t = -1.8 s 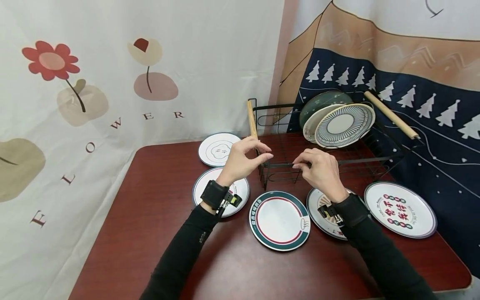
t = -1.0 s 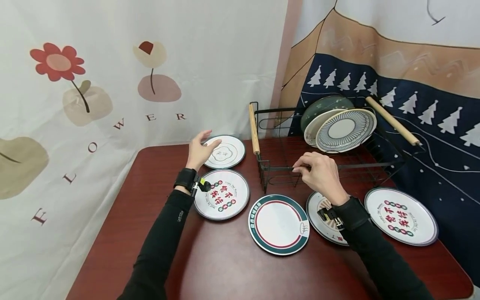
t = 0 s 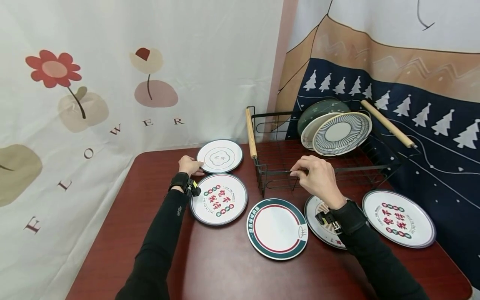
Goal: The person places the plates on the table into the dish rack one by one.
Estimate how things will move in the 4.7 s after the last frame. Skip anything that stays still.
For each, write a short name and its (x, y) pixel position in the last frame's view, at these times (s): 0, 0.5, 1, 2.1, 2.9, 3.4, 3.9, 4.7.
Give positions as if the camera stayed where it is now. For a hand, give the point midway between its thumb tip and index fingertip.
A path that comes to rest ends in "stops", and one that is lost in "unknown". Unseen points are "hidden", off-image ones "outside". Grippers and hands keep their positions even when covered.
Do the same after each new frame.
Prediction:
white blue-rimmed plate with flower outline: (220, 157) (220, 157) (219, 155) (210, 146) (213, 138) (223, 134) (235, 134) (260, 145)
left hand: (198, 161) (201, 164) (198, 161) (189, 154) (190, 146) (196, 142) (205, 142) (228, 148)
right hand: (294, 173) (295, 173) (295, 174) (295, 173) (295, 173) (296, 171) (297, 151) (292, 143)

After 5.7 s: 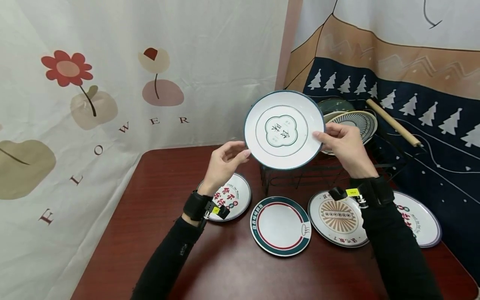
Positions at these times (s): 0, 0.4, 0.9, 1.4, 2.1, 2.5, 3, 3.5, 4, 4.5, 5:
white blue-rimmed plate with flower outline: (284, 131) (310, 117) (332, 117) (346, 123) (343, 132) (341, 137) (338, 141) stops
left hand: (247, 149) (264, 157) (273, 162) stops
right hand: (317, 130) (344, 116) (366, 108) (375, 103) (356, 113) (350, 119) (350, 124) (350, 123) (349, 120) stops

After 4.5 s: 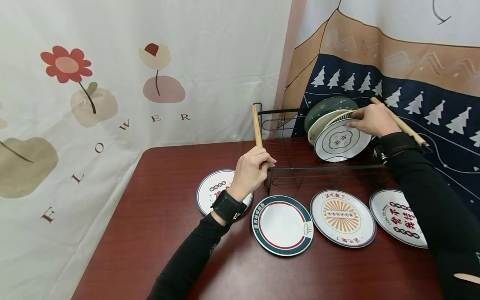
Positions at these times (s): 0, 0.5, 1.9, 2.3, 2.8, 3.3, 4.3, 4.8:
right hand: (354, 118) (355, 117) (321, 144) (313, 169) (305, 196) (297, 202) (295, 208) (299, 208)

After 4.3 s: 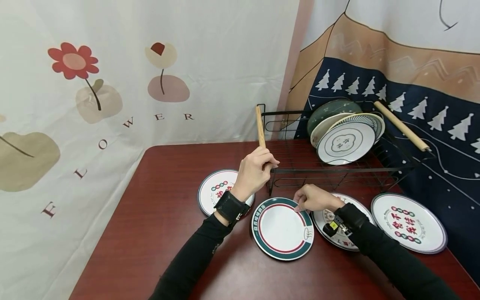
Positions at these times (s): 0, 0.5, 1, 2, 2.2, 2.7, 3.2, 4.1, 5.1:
white plate with teal rim and red ring: (283, 229) (286, 230) (296, 226) (320, 180) (325, 166) (340, 134) (353, 116) (360, 121) (353, 142)
right hand: (297, 209) (301, 209) (311, 203) (345, 163) (354, 154) (374, 133) (387, 117) (392, 109) (369, 122)

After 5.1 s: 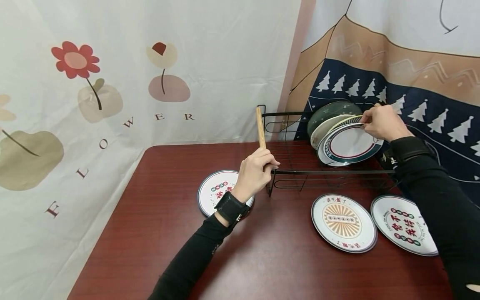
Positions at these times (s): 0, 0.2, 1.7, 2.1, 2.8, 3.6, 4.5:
white plate with teal rim and red ring: (353, 143) (352, 145) (346, 151) stops
right hand: (369, 124) (367, 127) (354, 131) (353, 131) (350, 122) (325, 135) (303, 164)

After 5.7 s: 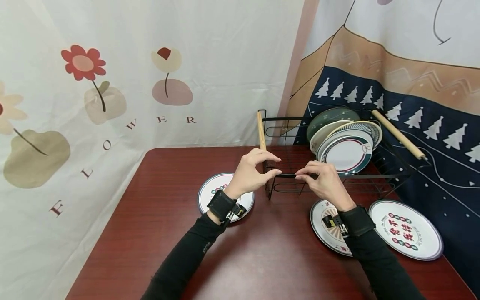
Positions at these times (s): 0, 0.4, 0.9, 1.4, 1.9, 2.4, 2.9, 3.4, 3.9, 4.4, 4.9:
white plate with red characters and colored circles: (226, 197) (226, 197) (226, 197) (226, 197) (226, 197) (226, 198) (224, 196) (222, 180) (225, 169) (231, 160) (238, 156)
left hand: (283, 167) (267, 154) (237, 156) (216, 169) (208, 186) (204, 192) (203, 188) (198, 175) (198, 162) (202, 153) (207, 149)

